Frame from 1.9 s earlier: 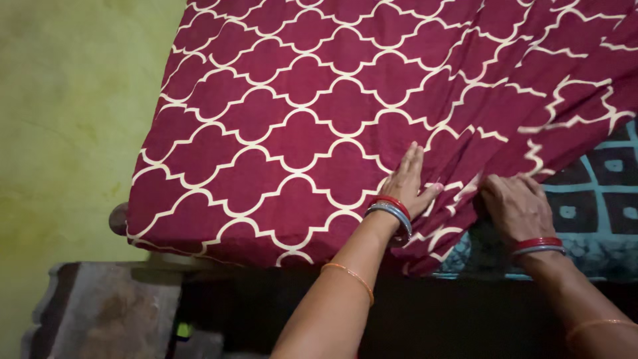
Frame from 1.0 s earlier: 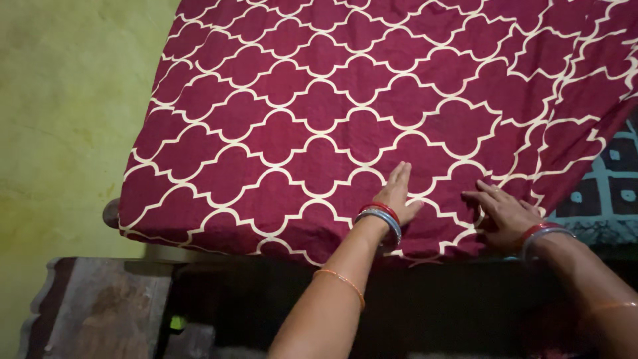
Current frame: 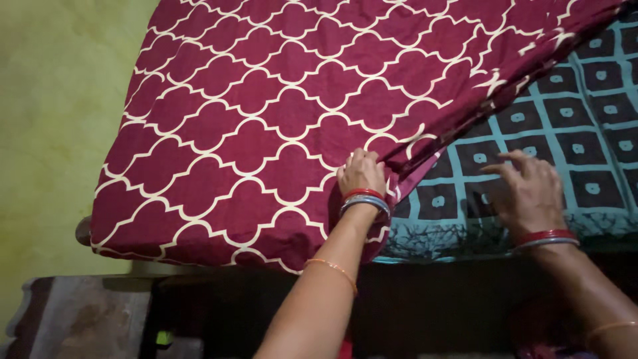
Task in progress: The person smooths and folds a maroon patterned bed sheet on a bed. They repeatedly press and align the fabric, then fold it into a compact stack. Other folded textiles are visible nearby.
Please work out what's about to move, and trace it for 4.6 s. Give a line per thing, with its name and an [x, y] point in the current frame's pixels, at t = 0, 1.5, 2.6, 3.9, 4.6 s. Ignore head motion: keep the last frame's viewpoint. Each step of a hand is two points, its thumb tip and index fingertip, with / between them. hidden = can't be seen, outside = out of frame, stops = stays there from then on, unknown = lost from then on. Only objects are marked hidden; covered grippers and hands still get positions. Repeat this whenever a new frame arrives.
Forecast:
maroon patterned bed sheet: [309, 110] [358, 128] [337, 152] [329, 165] [347, 159]
left hand: [383, 164]/[376, 159] [371, 201]/[363, 167] [344, 230]/[359, 196] [356, 259]/[356, 207] [374, 243]/[355, 203]
right hand: [497, 203]/[490, 172] [471, 231]/[463, 217] [397, 256]/[414, 193] [423, 262]/[430, 234] [514, 250]/[506, 236]

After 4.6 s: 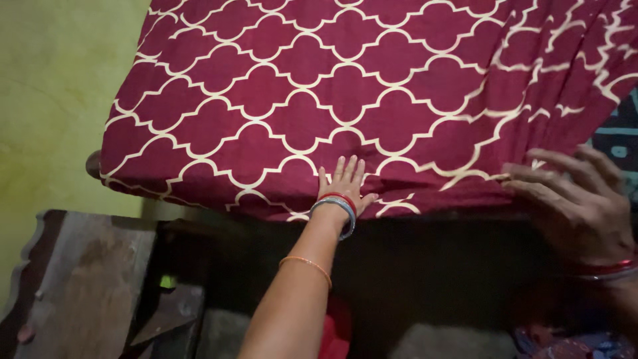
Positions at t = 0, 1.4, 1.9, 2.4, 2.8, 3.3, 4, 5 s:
maroon patterned bed sheet: [359, 105] [374, 112] [372, 117] [375, 115] [375, 104] [376, 93] [380, 99] [365, 106]
left hand: [378, 197]/[362, 157] [359, 200]/[361, 166] [345, 182]/[313, 184] [337, 176]/[299, 207] [318, 160]/[325, 187] [279, 165]/[304, 191] [288, 168]/[308, 185] [362, 183]/[398, 159]
right hand: [522, 202]/[516, 187] [432, 212]/[422, 167] [427, 205]/[432, 172] [433, 204]/[444, 194] [434, 195]/[439, 207] [467, 214]/[429, 206] [460, 190]/[449, 191] [434, 197]/[424, 162]

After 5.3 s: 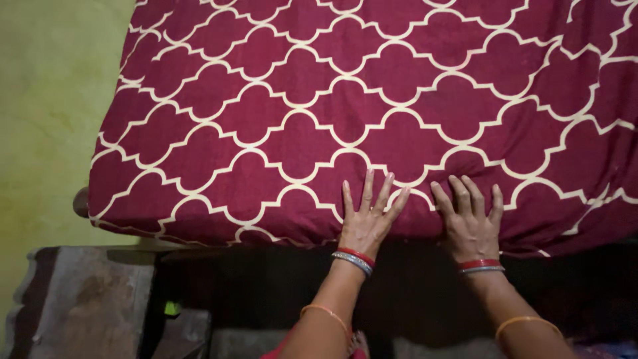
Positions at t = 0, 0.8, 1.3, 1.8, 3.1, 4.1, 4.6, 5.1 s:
maroon patterned bed sheet: [369, 125] [372, 128] [375, 125] [383, 118] [422, 83] [554, 24] [586, 8] [554, 22]
left hand: [371, 212]/[410, 184] [375, 198]/[416, 177] [430, 217]/[415, 162] [469, 196]/[453, 145] [572, 185]/[564, 132] outside outside outside
right hand: [441, 207]/[436, 181] [450, 232]/[468, 190] [453, 240]/[458, 177] [510, 198]/[529, 160] [620, 174]/[618, 185] outside outside outside

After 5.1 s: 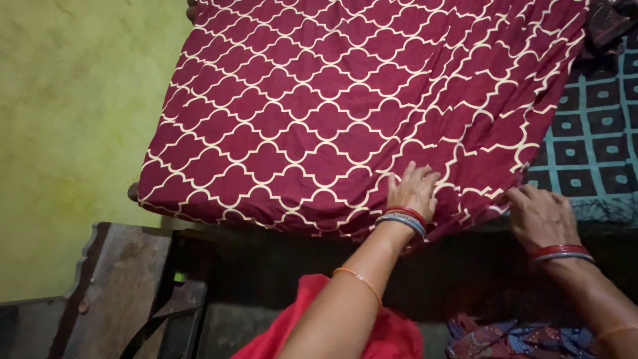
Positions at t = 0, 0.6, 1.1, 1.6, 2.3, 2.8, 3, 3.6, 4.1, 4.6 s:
maroon patterned bed sheet: [359, 110] [345, 103] [350, 110] [354, 102] [372, 101] [380, 100] [383, 99] [385, 101] [387, 94] [382, 92]
left hand: [434, 200]/[437, 173] [421, 155]/[430, 124] [426, 143]/[439, 121] [433, 140]/[452, 122] [481, 155]/[490, 152] [445, 152]/[456, 126] [441, 157]/[452, 126] [444, 158]/[453, 128] [441, 160]/[452, 133] [396, 124]/[395, 104]
right hand: [513, 207]/[506, 199] [469, 187]/[489, 164] [483, 185]/[470, 207] [490, 200]/[491, 208] [470, 189]/[480, 193] [485, 205]/[493, 213] [483, 201]/[492, 208] [473, 174]/[477, 184] [460, 164]/[480, 175] [465, 168]/[477, 166]

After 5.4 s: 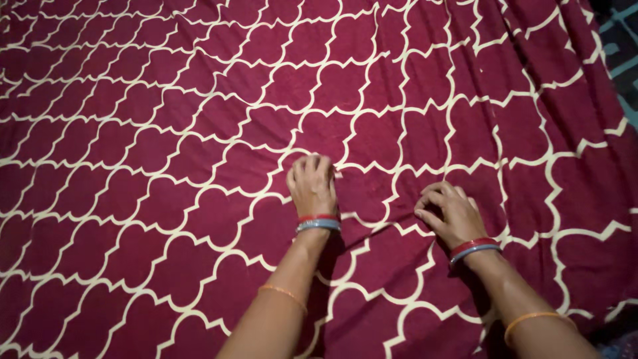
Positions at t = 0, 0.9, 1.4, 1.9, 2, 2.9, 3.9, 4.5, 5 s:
maroon patterned bed sheet: [329, 150] [343, 162] [332, 201] [311, 221] [300, 226] [231, 251] [204, 265] [209, 262] [215, 261]
left hand: [331, 170]/[328, 164] [374, 175]/[355, 163] [321, 252]/[297, 238] [295, 243]/[286, 236] [277, 262]/[267, 249] [200, 288]/[199, 284] outside outside outside
right hand: [417, 212]/[422, 207] [492, 220]/[488, 182] [475, 223]/[479, 181] [355, 251]/[349, 209] [347, 268]/[335, 225] [249, 289]/[236, 277] [221, 273]/[216, 247] [192, 347]/[173, 306] [193, 341]/[171, 305]

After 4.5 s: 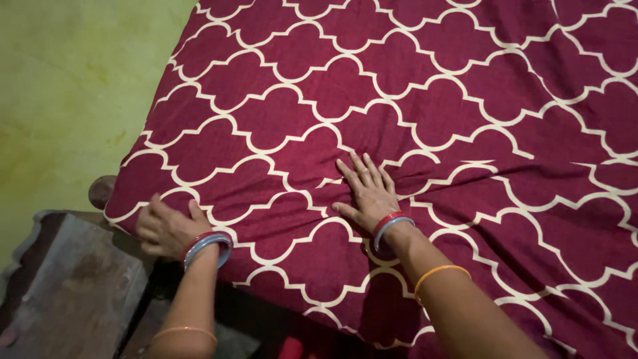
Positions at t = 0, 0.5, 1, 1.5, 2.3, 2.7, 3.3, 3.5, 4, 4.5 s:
maroon patterned bed sheet: [399, 150] [400, 153] [401, 149] [395, 152] [393, 170] [394, 175] [398, 179] [401, 180] [407, 180] [399, 173]
left hand: [193, 206]/[153, 202] [164, 233]/[160, 244] [145, 211]/[150, 219] [171, 256]/[184, 257] [183, 267]/[187, 262] [125, 281]/[133, 273] [193, 263]/[190, 261] [175, 268]/[174, 267] [133, 267]/[133, 264] [149, 239]/[151, 236]
right hand: [333, 207]/[339, 162] [334, 203]/[339, 159] [335, 204]/[339, 159] [336, 203]/[339, 159] [293, 280]/[284, 241] [291, 265]/[296, 259] [322, 211]/[334, 209] [321, 220]/[330, 214] [320, 241]/[321, 221] [321, 226]/[329, 174]

